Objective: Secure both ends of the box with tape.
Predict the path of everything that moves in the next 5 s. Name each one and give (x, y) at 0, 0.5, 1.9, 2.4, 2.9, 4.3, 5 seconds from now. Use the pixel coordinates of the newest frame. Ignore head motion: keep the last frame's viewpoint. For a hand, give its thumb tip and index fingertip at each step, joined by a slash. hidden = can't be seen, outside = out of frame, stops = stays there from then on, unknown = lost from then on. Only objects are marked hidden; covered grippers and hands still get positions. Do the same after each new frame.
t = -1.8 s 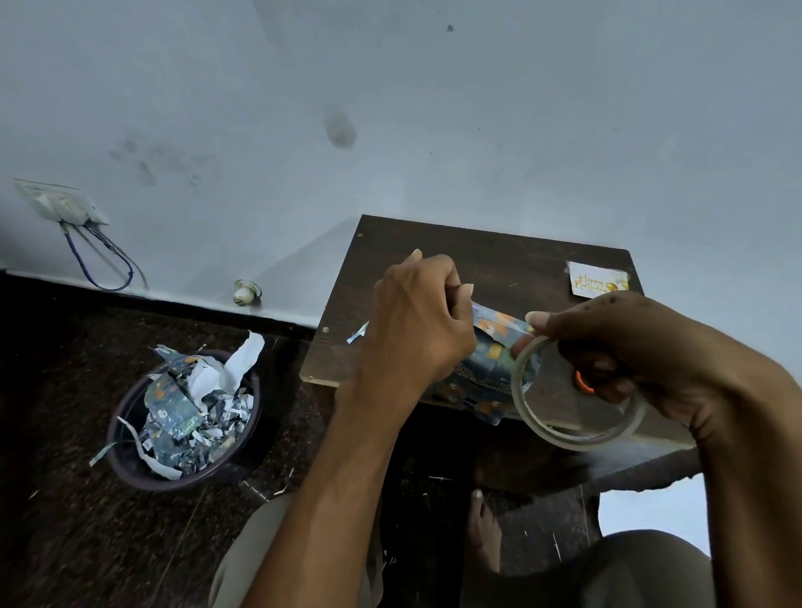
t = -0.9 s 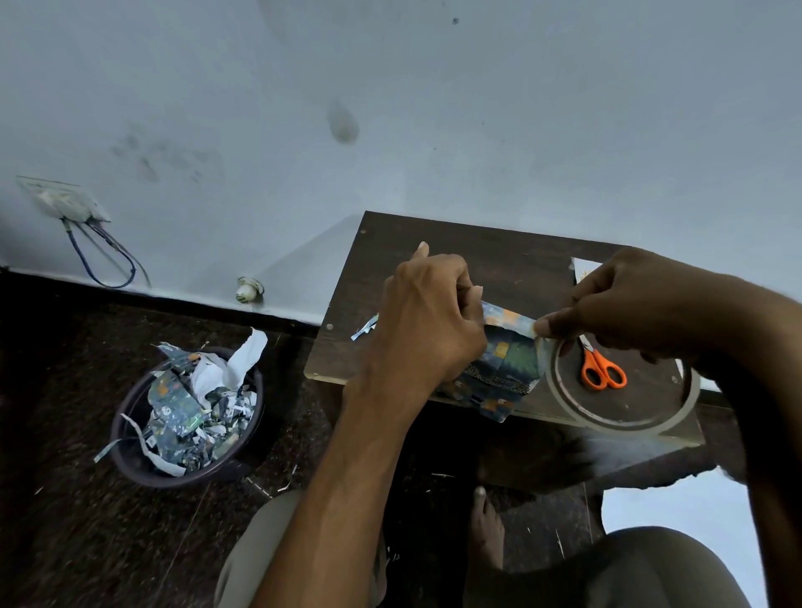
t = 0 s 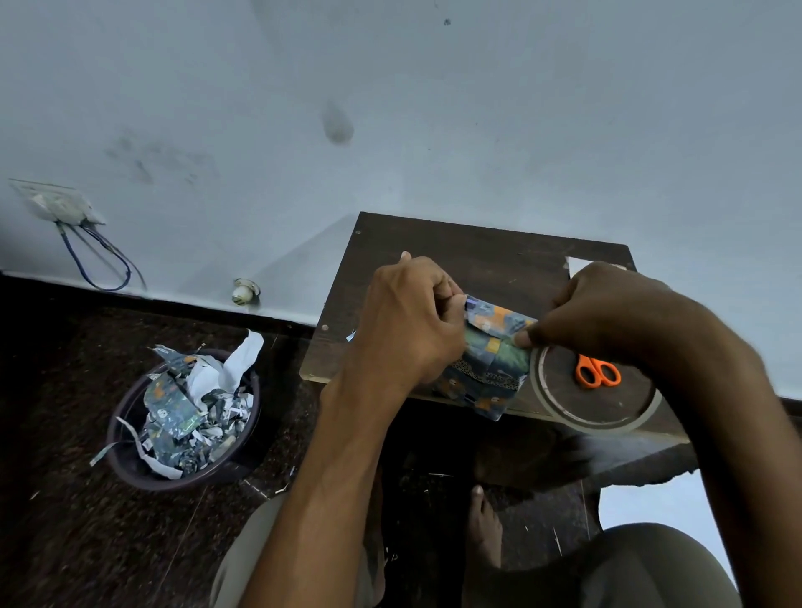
gift box wrapped in blue patterned paper: (484, 356) (483, 356) (490, 354) (505, 362) (497, 353) (501, 344) (464, 362)
roll of clear tape: (597, 377) hidden hidden hidden (573, 377) (562, 397) (522, 413)
left hand: (452, 298)/(437, 316) (452, 296)/(444, 314) (457, 311)/(456, 309) (488, 316)/(497, 287) (496, 332)/(504, 295) (503, 379)/(520, 306) (469, 371)/(497, 313)
right hand: (502, 341)/(551, 341) (525, 340)/(487, 319) (501, 350)/(473, 307) (522, 356)/(487, 333) (594, 366)/(563, 332) (580, 355)/(581, 344) (581, 385)/(610, 379)

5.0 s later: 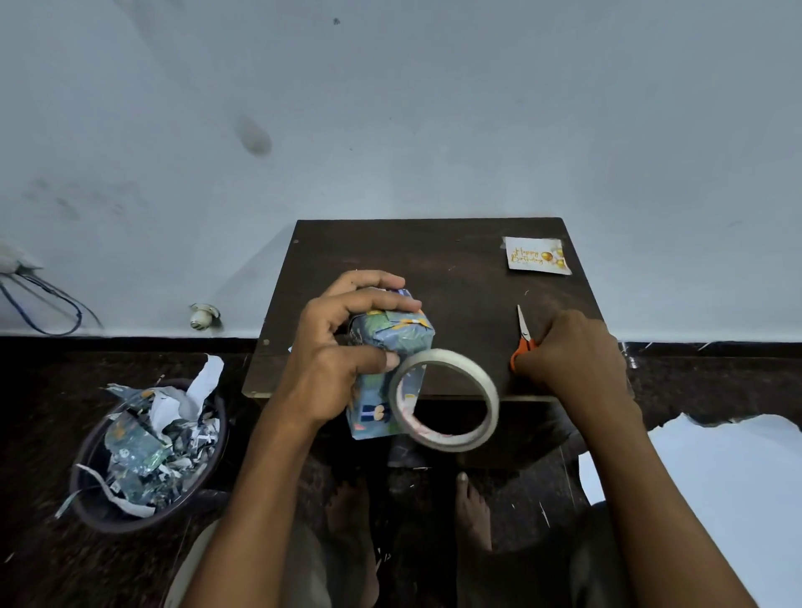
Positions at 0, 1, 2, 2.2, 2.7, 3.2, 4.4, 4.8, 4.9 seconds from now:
gift box wrapped in blue patterned paper: (386, 357) (384, 293) (389, 290) (373, 285) (376, 294) (378, 296) (383, 299) stops
roll of clear tape: (444, 400) (385, 368) (400, 372) (400, 377) (334, 402) (343, 398) (351, 414) stops
orange-handled scissors: (524, 341) (533, 353) (501, 281) (412, 261) (400, 262) (413, 252) (430, 398) (416, 368) (411, 367)
left hand: (389, 366)/(411, 305) (412, 332)/(453, 309) (373, 356)/(386, 325) (372, 356)/(395, 334) (299, 393)/(339, 373) (327, 385)/(382, 367) (412, 386)/(380, 385) stops
right hand: (519, 362)/(545, 351) (514, 373)/(536, 356) (470, 306)/(474, 287) (404, 279)/(398, 261) (404, 278)/(401, 263) (409, 269)/(404, 262) (438, 402)/(441, 420) (428, 350)/(425, 380) (421, 348)/(417, 376)

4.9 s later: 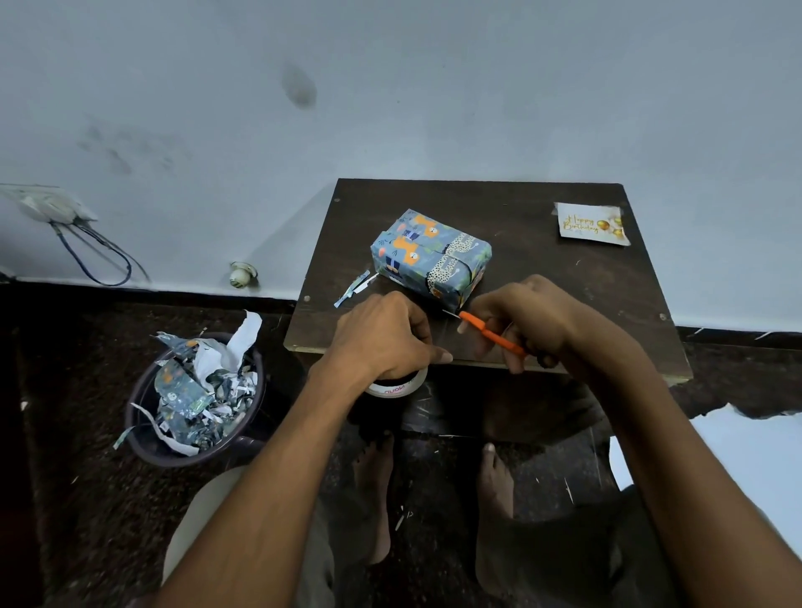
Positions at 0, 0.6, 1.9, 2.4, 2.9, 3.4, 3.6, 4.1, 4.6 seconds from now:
gift box wrapped in blue patterned paper: (431, 258) (431, 258) (431, 258) (431, 258) (431, 258) (431, 258) (442, 287) stops
roll of clear tape: (395, 374) (394, 374) (392, 365) (395, 363) (376, 371) (382, 369) (380, 374) (363, 387) (322, 400)
orange-handled scissors: (472, 320) (456, 318) (472, 361) (490, 332) (529, 295) (511, 313) stops
left hand: (453, 350)/(420, 347) (453, 351)/(420, 344) (443, 340)/(415, 336) (448, 336)/(420, 333) (430, 346)/(402, 337) (435, 344)/(404, 335) (425, 338)/(404, 336) (422, 356)/(402, 352) (382, 369)/(364, 366)
right hand: (468, 310)/(461, 338) (460, 319)/(455, 336) (494, 381)/(469, 378) (516, 357)/(476, 349) (537, 309)/(545, 300) (472, 294)/(464, 252) (426, 318)/(427, 294) (432, 309)/(430, 283) (439, 317)/(432, 283)

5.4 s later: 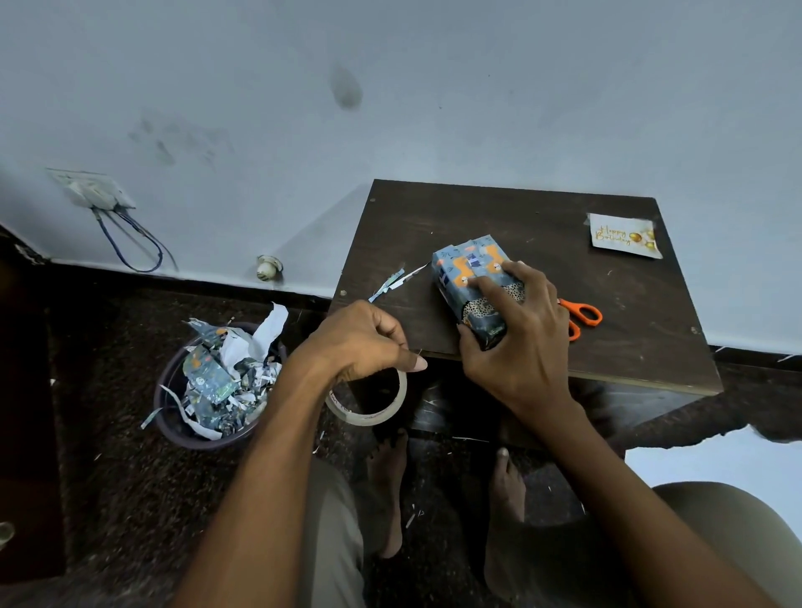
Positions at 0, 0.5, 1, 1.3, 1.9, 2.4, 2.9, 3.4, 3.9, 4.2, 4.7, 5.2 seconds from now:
roll of clear tape: (366, 391) (372, 389) (396, 385) (411, 391) (415, 393) (415, 394) (414, 394) (456, 340) (480, 350) (510, 341) (492, 339) (509, 317)
left hand: (429, 364)/(408, 360) (437, 361)/(416, 357) (461, 358)/(436, 355) (463, 361)/(447, 356) (472, 357)/(451, 358) (474, 357)/(452, 358) (466, 349)/(452, 356) (436, 344)/(466, 331) (465, 386)/(493, 398) (501, 333)/(519, 382) (530, 368)/(501, 400) (508, 329)/(519, 387)
right hand: (462, 332)/(477, 283) (469, 336)/(494, 244) (498, 329)/(484, 277) (478, 347)/(465, 320) (473, 341)/(464, 336) (489, 339)/(466, 343) (475, 348)/(471, 346) (552, 276)/(551, 286) (536, 259)/(535, 261) (536, 257)/(532, 258) (526, 263)/(525, 256) (533, 261)/(527, 255)

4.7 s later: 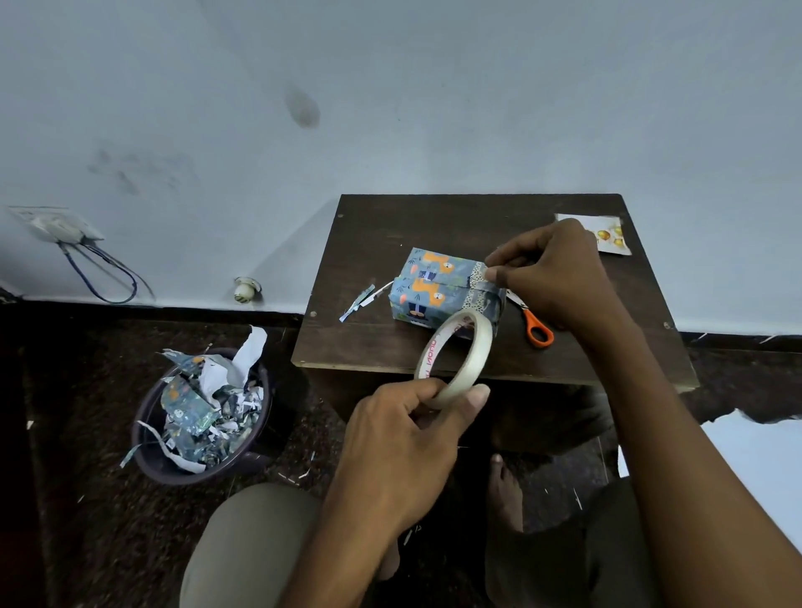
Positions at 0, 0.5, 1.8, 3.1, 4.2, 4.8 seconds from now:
roll of clear tape: (454, 359) (466, 336) (469, 345) (459, 362) (448, 376) (438, 378)
orange-handled scissors: (531, 320) (531, 320) hidden (543, 329) (569, 372) (530, 365)
left hand: (490, 388)/(469, 420) (465, 350)/(483, 407) (472, 342)/(493, 401) (462, 352)/(489, 375) (440, 355)/(446, 399) (435, 350)/(458, 393)
right hand: (492, 273)/(490, 266) (499, 270)/(493, 264) (478, 272)/(492, 267) (539, 349)/(563, 331) (553, 386)/(525, 369) (524, 373)/(501, 372)

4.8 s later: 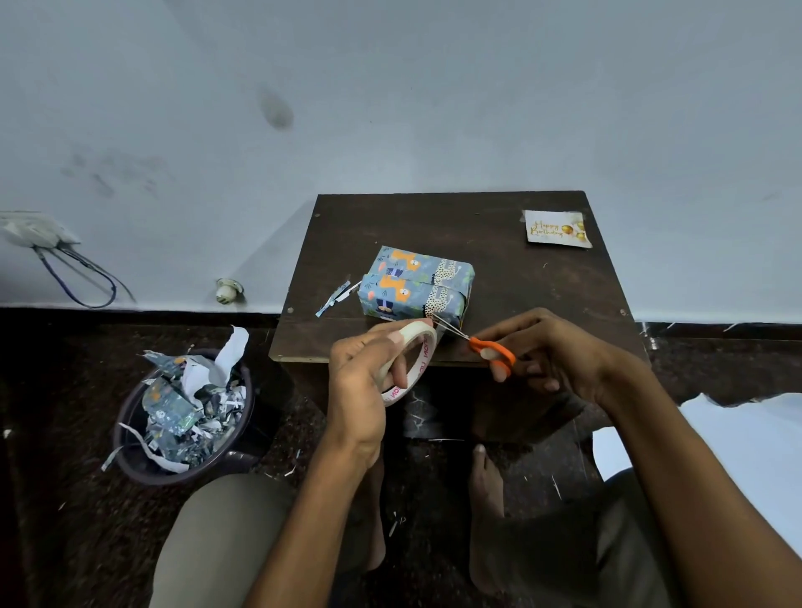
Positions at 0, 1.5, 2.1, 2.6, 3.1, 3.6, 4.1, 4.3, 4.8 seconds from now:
gift box wrapped in blue patterned paper: (416, 287) (416, 287) (416, 287) (416, 287) (416, 287) (412, 291) (435, 283) (443, 287) (435, 284)
roll of clear tape: (402, 362) (402, 392) (390, 398) (393, 399) (388, 399) (376, 400) (373, 397) (372, 395) (365, 393)
orange-handled scissors: (472, 341) (463, 340) (451, 361) (507, 298) (482, 301) (482, 301) hidden hidden hidden
left hand: (399, 336)/(420, 375) (406, 351)/(435, 352) (387, 361)/(418, 359) (391, 361)/(423, 358) (387, 359)/(418, 357) (371, 356)/(402, 351) (367, 359)/(399, 353) (366, 357)/(398, 352) (357, 356)/(389, 346)
right hand: (488, 358)/(467, 358) (478, 356)/(461, 348) (473, 384)/(444, 364) (513, 316)/(513, 306) (467, 286)/(481, 247) (418, 345)/(422, 277) (474, 289)/(466, 297) (481, 284)/(483, 304) (461, 280)/(467, 270)

